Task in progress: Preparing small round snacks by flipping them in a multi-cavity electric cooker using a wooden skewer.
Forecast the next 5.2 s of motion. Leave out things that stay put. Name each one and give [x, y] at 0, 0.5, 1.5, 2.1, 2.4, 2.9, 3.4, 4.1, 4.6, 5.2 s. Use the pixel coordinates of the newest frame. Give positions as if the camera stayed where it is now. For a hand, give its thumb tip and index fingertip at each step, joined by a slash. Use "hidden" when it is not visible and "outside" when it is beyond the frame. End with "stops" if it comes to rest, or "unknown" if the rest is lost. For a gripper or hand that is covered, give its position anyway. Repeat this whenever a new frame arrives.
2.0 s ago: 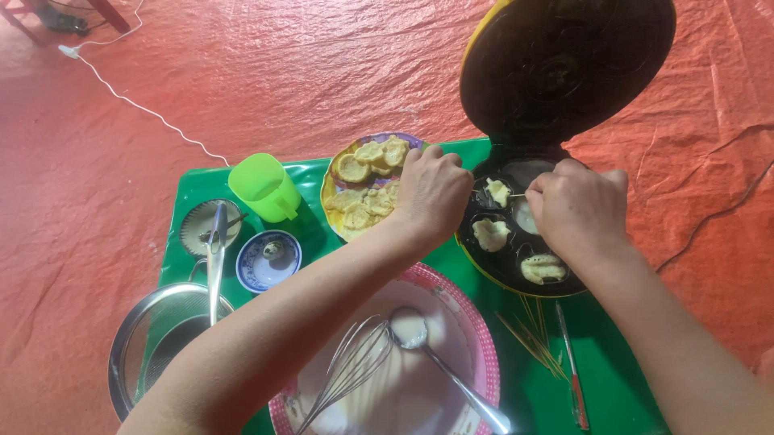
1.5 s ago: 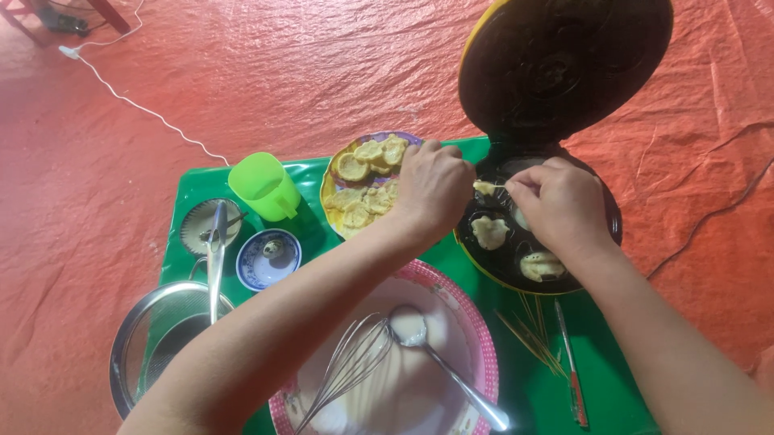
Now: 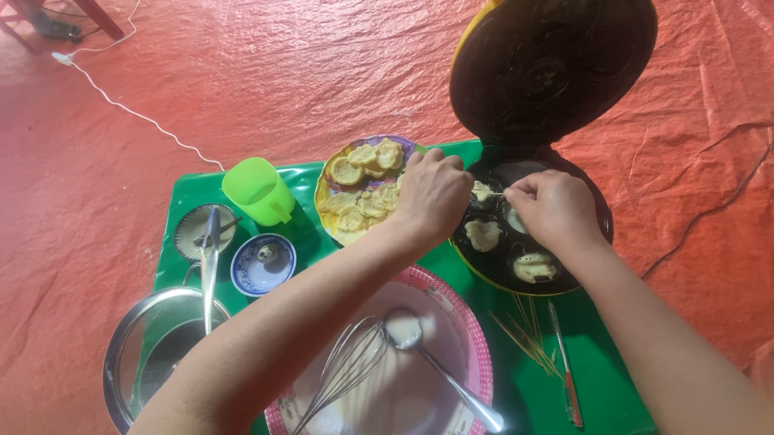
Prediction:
thin wooden skewer: [493, 193] [498, 189] [495, 192] [491, 199] [494, 189] [512, 193] [502, 192] [498, 198] [509, 190] [506, 192]
left hand: [463, 184]/[457, 196] [465, 180]/[462, 189] [457, 192]/[458, 196] [450, 194]/[451, 199] [457, 194]/[456, 198] [447, 194]/[451, 199] [457, 187]/[458, 192] [453, 187]/[452, 193] [461, 186]/[455, 194] [460, 185]/[452, 189]
right hand: [513, 196]/[514, 193] [516, 191]/[515, 187] [513, 193]/[513, 192] [508, 197]/[511, 195] [513, 186]/[515, 189] [533, 186]/[537, 190] [517, 187]/[519, 188] [515, 196]/[517, 193] [527, 188]/[531, 182] [516, 194]/[519, 187]

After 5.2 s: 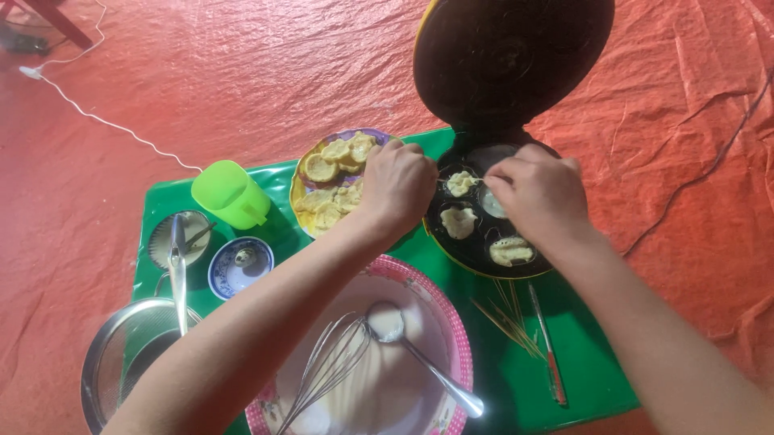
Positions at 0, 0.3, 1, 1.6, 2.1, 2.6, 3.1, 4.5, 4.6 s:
thin wooden skewer: [478, 179] [472, 169] [530, 190] [525, 192] [523, 189] [520, 190] [527, 191] [529, 192] [533, 194]
thin wooden skewer: hidden hidden [483, 184] [436, 188] [487, 184] [498, 182] hidden hidden hidden
left hand: [432, 175]/[424, 179] [430, 174]/[427, 177] [457, 187]/[458, 189] [413, 170]/[413, 178] [465, 170]/[470, 177] [477, 169]/[480, 177] [490, 176]/[494, 184] [491, 167]/[492, 177] [494, 167]/[493, 176]
right hand: [488, 180]/[490, 173] [487, 174]/[491, 166] [548, 186]/[545, 189] [544, 191]/[547, 198] [541, 193]/[544, 188] [540, 192]/[541, 186] [542, 188]/[548, 187] [542, 186]/[552, 184] [547, 192]/[552, 189]

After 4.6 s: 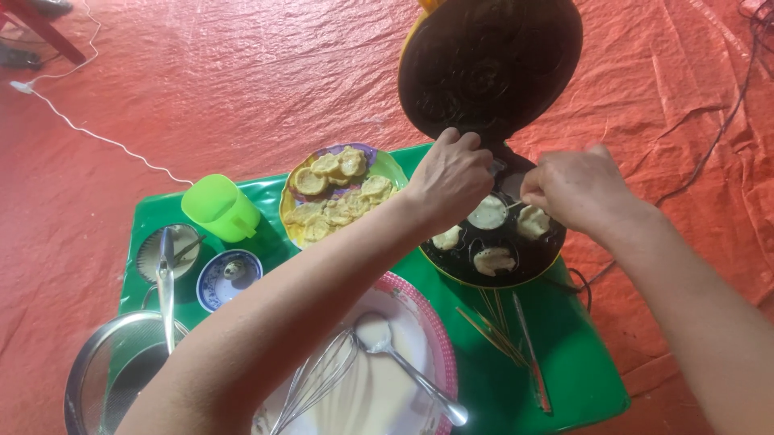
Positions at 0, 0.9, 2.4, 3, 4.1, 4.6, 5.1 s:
thin wooden skewer: [514, 204] [506, 219] [485, 212] [506, 197] [502, 208] [507, 196] [509, 194]
left hand: [475, 178]/[474, 187] [462, 184]/[454, 192] [455, 205]/[456, 216] [460, 198]/[458, 206] [459, 185]/[453, 198] [457, 182]/[462, 191] [467, 186]/[468, 190]
right hand: [527, 202]/[532, 200] [521, 218]/[522, 213] [495, 215]/[496, 212] [523, 202]/[525, 200] [519, 211]/[519, 204] [521, 200]/[521, 193] [522, 198]/[522, 191]

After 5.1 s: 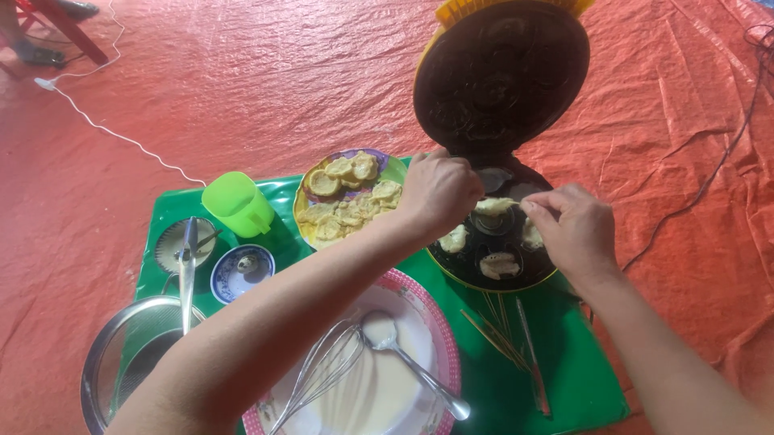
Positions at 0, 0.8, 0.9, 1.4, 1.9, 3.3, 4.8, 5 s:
thin wooden skewer: [514, 203] [518, 227] [521, 229] [550, 194] [546, 194] [544, 196] stops
thin wooden skewer: hidden [477, 212] [474, 212] [503, 193] hidden hidden hidden hidden
left hand: [475, 193]/[475, 197] [457, 208]/[459, 214] [452, 211]/[452, 216] [481, 190]/[481, 193] [502, 180]/[505, 187] [493, 178]/[495, 186] [501, 186]/[500, 189] [501, 195]/[504, 191]
right hand: [527, 207]/[527, 200] [538, 227]/[537, 226] [540, 229]/[540, 230] [568, 193]/[572, 207] [558, 185]/[559, 190] [557, 194]/[562, 195] [546, 201]/[550, 194] [553, 202]/[556, 194]

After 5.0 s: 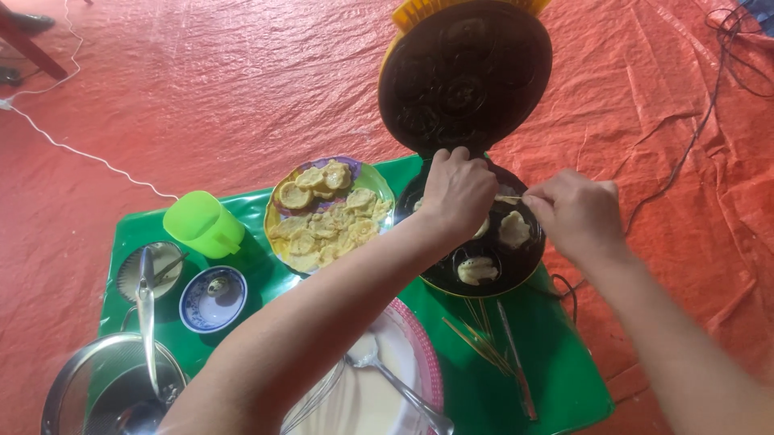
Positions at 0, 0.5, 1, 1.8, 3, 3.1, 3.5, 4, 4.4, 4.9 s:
thin wooden skewer: [515, 197] [525, 186] [508, 185] [523, 198] [523, 199] [525, 196] [536, 206] [511, 183] [521, 185] [529, 188]
left hand: [477, 197]/[479, 194] [469, 199]/[475, 207] [475, 193]/[478, 195] [480, 184]/[482, 189] [488, 185]/[489, 188] [491, 181]/[490, 185] [494, 178]/[491, 186] [475, 171]/[479, 168] [477, 178]/[477, 178] [472, 186]/[477, 194]
right hand: [529, 202]/[531, 195] [535, 184]/[544, 197] [525, 182]/[524, 180] [532, 204]/[537, 199] [535, 205]/[538, 200] [539, 199]/[541, 197] [550, 204]/[551, 208] [526, 184]/[531, 175] [538, 188]/[543, 179] [546, 181]/[549, 184]

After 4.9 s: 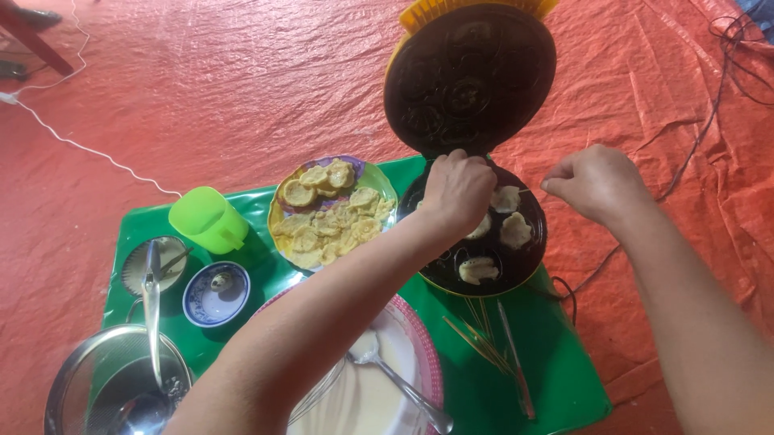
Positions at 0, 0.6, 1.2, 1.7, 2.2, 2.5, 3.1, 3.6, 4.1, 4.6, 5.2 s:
thin wooden skewer: [530, 190] [494, 174] [491, 170] [486, 173] [483, 177] [492, 174] [482, 176] [478, 180] [482, 169] [486, 178] [480, 181]
thin wooden skewer: hidden hidden hidden [433, 180] [408, 190] [434, 178] [446, 171] hidden hidden hidden hidden
thin pale batter cake: hidden [462, 183] [462, 183] [462, 183] [455, 185] [458, 184] [459, 181] [465, 186] [475, 164] [470, 183] [467, 175]
left hand: [473, 186]/[478, 194] [428, 175]/[430, 174] [417, 177]/[417, 180] [406, 177]/[409, 178] [385, 177]/[385, 182] [410, 164]/[410, 172] [425, 163]/[427, 168] [438, 181]/[439, 184] [454, 162]/[454, 163] [450, 164]/[449, 170] [445, 158]/[444, 170]
right hand: [547, 183]/[549, 186] [511, 173]/[506, 167] [517, 166]/[506, 170] [510, 168]/[502, 176] [503, 171]/[498, 171] [512, 168]/[507, 170] [493, 174]/[494, 168] [485, 180]/[486, 170] [497, 166]/[497, 160] [498, 176]/[500, 169] [491, 182]/[496, 173]

